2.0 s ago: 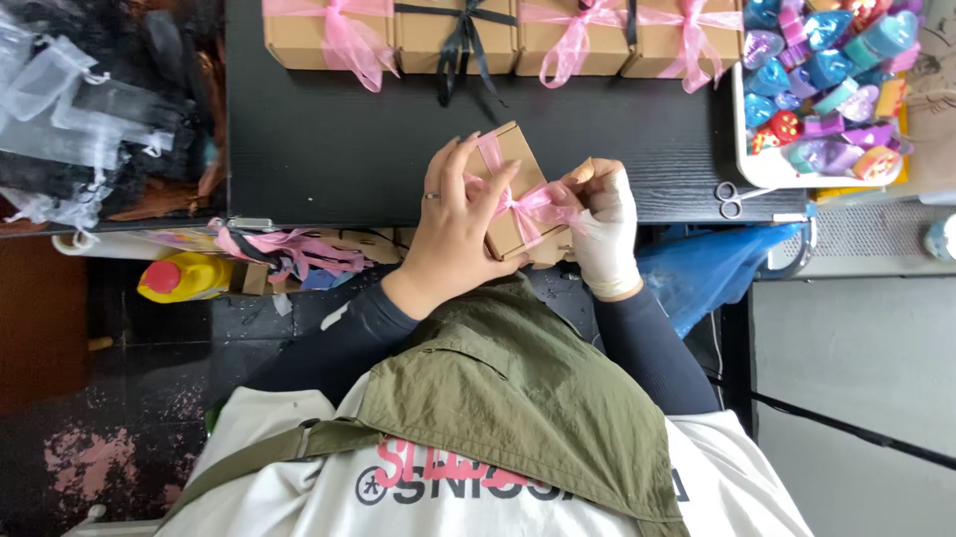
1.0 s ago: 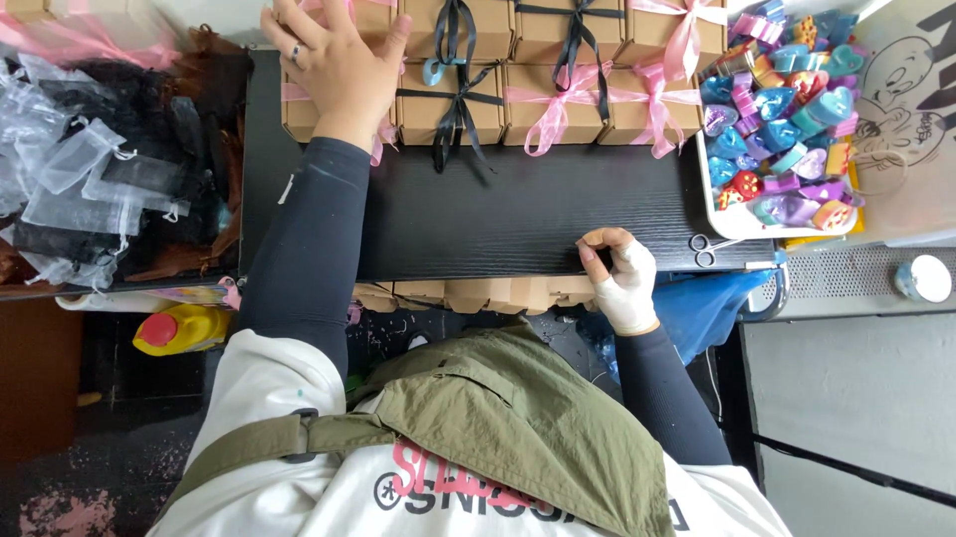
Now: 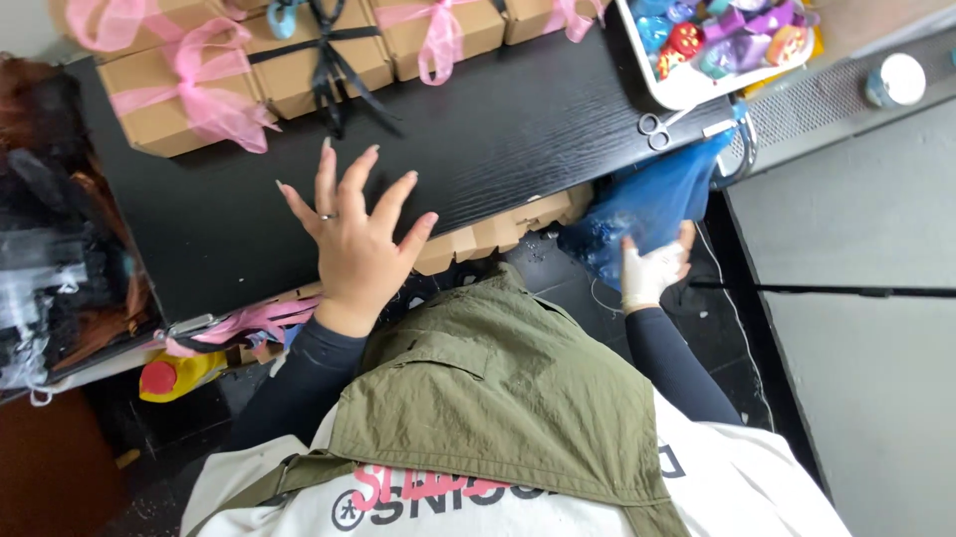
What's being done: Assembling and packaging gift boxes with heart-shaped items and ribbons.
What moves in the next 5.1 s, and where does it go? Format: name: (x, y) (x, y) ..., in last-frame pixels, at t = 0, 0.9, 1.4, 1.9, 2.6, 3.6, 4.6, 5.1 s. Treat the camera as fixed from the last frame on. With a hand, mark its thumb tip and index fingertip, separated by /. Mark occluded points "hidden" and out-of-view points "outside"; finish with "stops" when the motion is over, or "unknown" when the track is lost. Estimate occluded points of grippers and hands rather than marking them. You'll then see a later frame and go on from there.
open cardboard box: hidden hidden hidden (564, 229) (609, 235) (485, 116) (489, 130) (489, 130)
blue plastic bag: (645, 209) (674, 226) (674, 228) (685, 222) (719, 213) (685, 219) (669, 224) (677, 225)
left hand: (433, 220)/(412, 183) (573, 296)/(569, 279) (575, 300)/(581, 286) (576, 297)/(592, 281) (578, 289)/(586, 277) (414, 120)/(409, 62) (568, 281)/(571, 240) (576, 280)/(579, 242)
right hand: (625, 238)/(686, 223) (590, 253)/(596, 267) (531, 227)/(533, 213) (573, 217)/(582, 187) (653, 248)/(629, 220) (668, 245)/(719, 236) (588, 273)/(587, 260) (584, 261)/(587, 247)

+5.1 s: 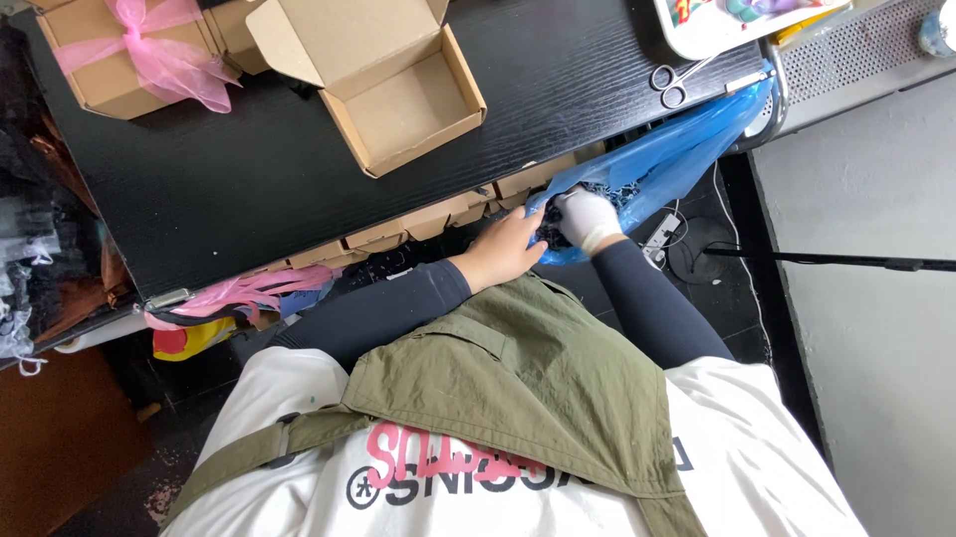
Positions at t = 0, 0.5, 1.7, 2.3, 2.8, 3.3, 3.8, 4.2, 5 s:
blue plastic bag: (642, 172) (647, 171) (646, 169) (656, 164) (635, 176) (656, 162) (644, 170) (638, 172) (605, 170)
handful of dark shredded paper: hidden (585, 198) (578, 211) (575, 221) (673, 202) (610, 206) (641, 207) (671, 218) (525, 226)
left hand: (543, 245)/(542, 204) (546, 238)/(549, 194) (547, 236)/(550, 188) (553, 242)/(551, 224) (545, 238)/(539, 225) (556, 245)/(554, 227) (557, 241)/(556, 241) (553, 243)/(552, 244) (508, 169)/(563, 188)
right hand: (558, 222)/(561, 207) (576, 211)/(587, 185) (577, 215)/(573, 205) (619, 195)/(599, 191) (743, 177)/(703, 166) (647, 169)/(628, 142) (604, 202)/(626, 171) (684, 176)/(695, 146) (500, 234)/(513, 167)

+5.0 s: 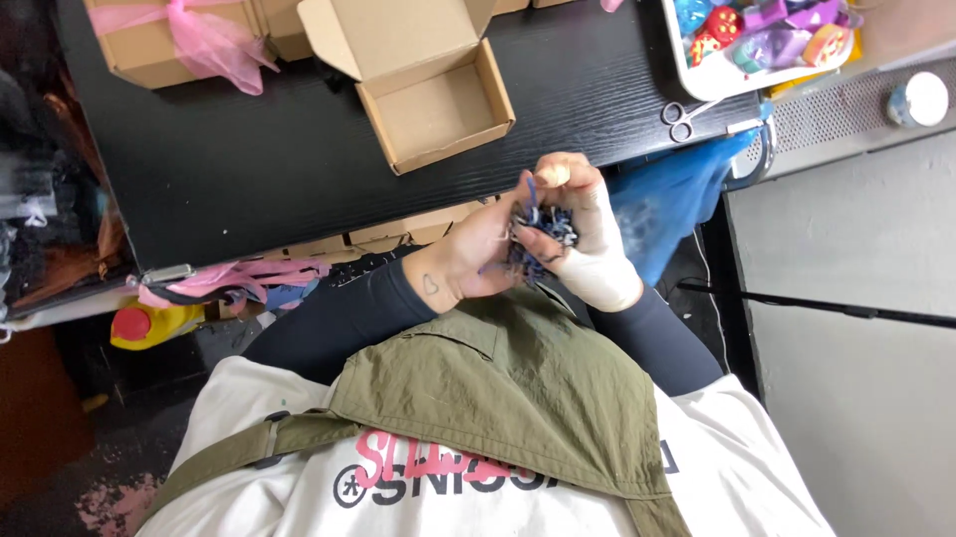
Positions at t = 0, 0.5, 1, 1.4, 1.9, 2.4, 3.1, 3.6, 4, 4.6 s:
open cardboard box: (430, 90) (430, 90) (430, 90) (430, 90) (430, 90) (412, 91) (417, 108) (425, 117) (431, 118) (419, 115)
handful of dark shredded paper: (541, 236) (460, 214) (429, 193) (404, 176) (399, 127) (403, 117) (419, 148) (403, 154) (410, 149) (404, 146)
left hand: (526, 181)/(575, 204) (439, 147)/(510, 123) (389, 165)/(453, 120) (388, 160)/(428, 150) (443, 152)/(433, 62) (437, 224)/(416, 167) (426, 213)/(419, 150) (387, 206)/(399, 156) (400, 210)/(389, 169) (413, 208)/(385, 171)
right hand: (521, 240)/(542, 177) (455, 220)/(468, 211) (409, 258)/(383, 183) (488, 186)/(488, 78) (479, 204)/(462, 161) (441, 209)/(432, 135) (464, 228)/(441, 139) (480, 212)/(450, 144) (470, 224)/(451, 157) (454, 216)/(452, 150)

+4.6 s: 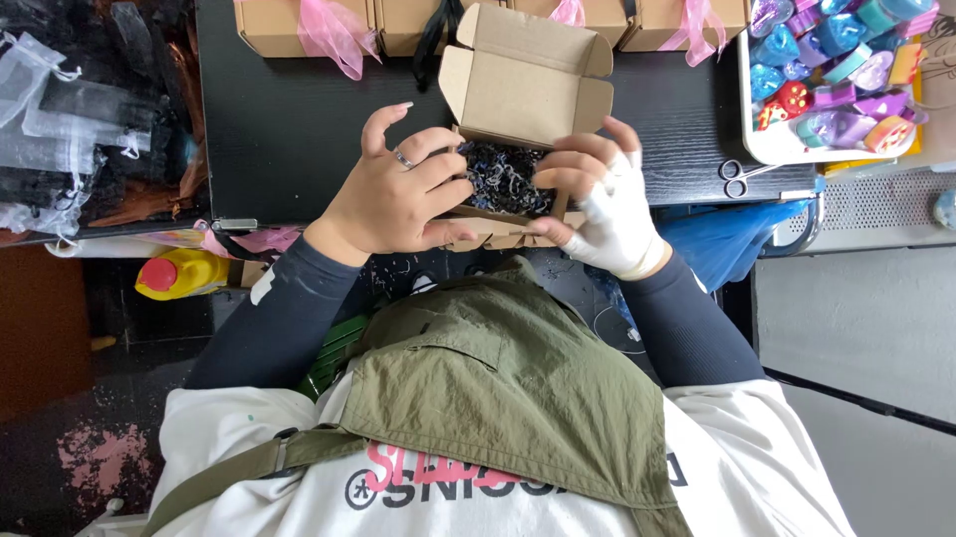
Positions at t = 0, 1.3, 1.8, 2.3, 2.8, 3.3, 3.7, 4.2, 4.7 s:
open cardboard box: (512, 149) (497, 106) stops
handful of dark shredded paper: (503, 178) (496, 136) stops
blue heart-shaped soap: hidden hidden (752, 69) (609, 173) (596, 161) stops
left hand: (485, 231)/(462, 191) (467, 147)/(419, 76) (465, 146)/(418, 74) (466, 145)/(415, 72) (470, 147)/(425, 76) stops
right hand: (524, 247)/(534, 186) (738, 79)/(780, 25) (730, 81)/(786, 33) (581, 176)/(635, 131) (803, 69)/(842, 41) (805, 111)/(860, 82) (847, 161)/(889, 116) (825, 154)/(864, 113) (807, 163)/(861, 135)

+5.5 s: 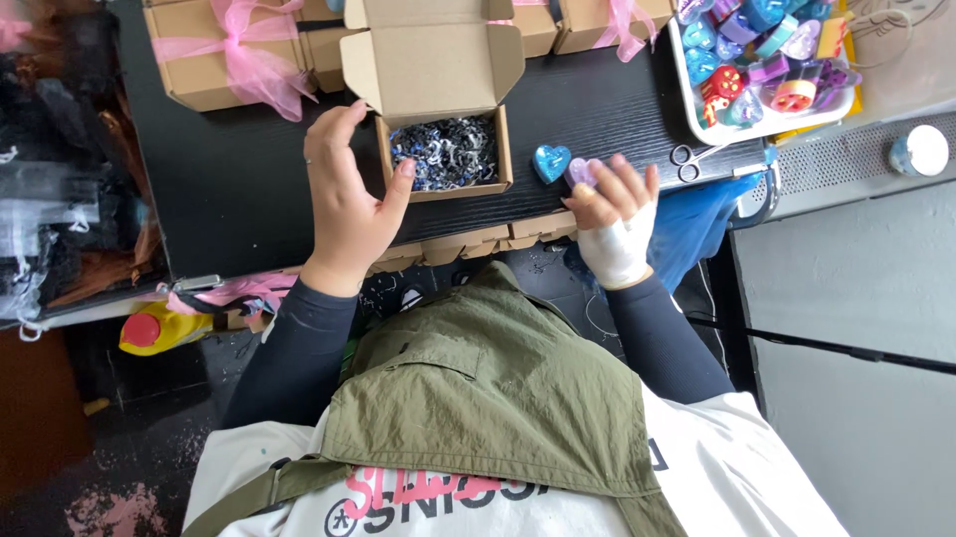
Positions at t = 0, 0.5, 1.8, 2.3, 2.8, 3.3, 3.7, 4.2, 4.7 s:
purple heart-shaped soap: (583, 175) (597, 123) (590, 129) stops
sheer white organza pouch: hidden hidden outside outside outside (111, 153) (436, 236) (461, 275) (468, 306)
left hand: (408, 158)/(360, 108) (221, 207)/(209, 199) outside outside outside (105, 196)/(105, 214) (431, 254)/(420, 246) (446, 263)/(431, 268) (402, 250)/(462, 263)
right hand: (573, 199)/(579, 188) (584, 147)/(609, 78) (569, 139)/(588, 106) (570, 137)/(585, 104) (570, 136)/(584, 100) (599, 139)/(625, 99) (467, 241)/(460, 225) (473, 299)/(468, 303) (523, 288)/(523, 234)

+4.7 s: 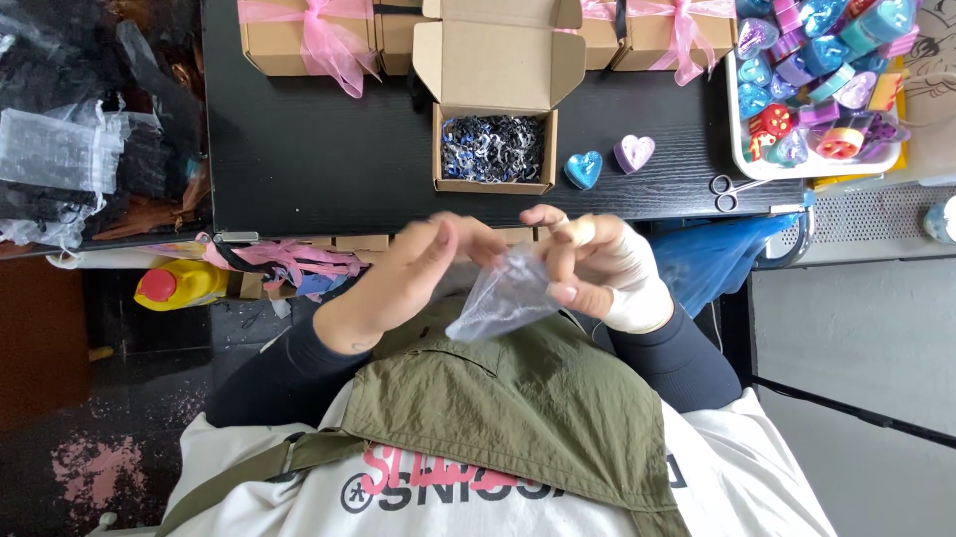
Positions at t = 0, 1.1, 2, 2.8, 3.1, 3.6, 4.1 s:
blue heart-shaped soap: (583, 169) (589, 181) (563, 266) (542, 253) (532, 257) (531, 250) (545, 274)
sheer white organza pouch: (505, 295) (493, 261) (502, 260) (504, 254) (497, 254) (509, 251) (506, 293)
left hand: (453, 230)/(500, 254) (490, 250)/(486, 226) (506, 271)/(488, 225) (495, 264)/(485, 219) (495, 255)/(486, 222) (480, 236)/(492, 212) (498, 293)/(516, 293)
right hand: (561, 286)/(573, 233) (596, 196)/(583, 157) (553, 305)/(585, 226) (539, 293)/(565, 215) (529, 294)/(546, 206) (535, 282)/(533, 201) (555, 304)/(539, 222)

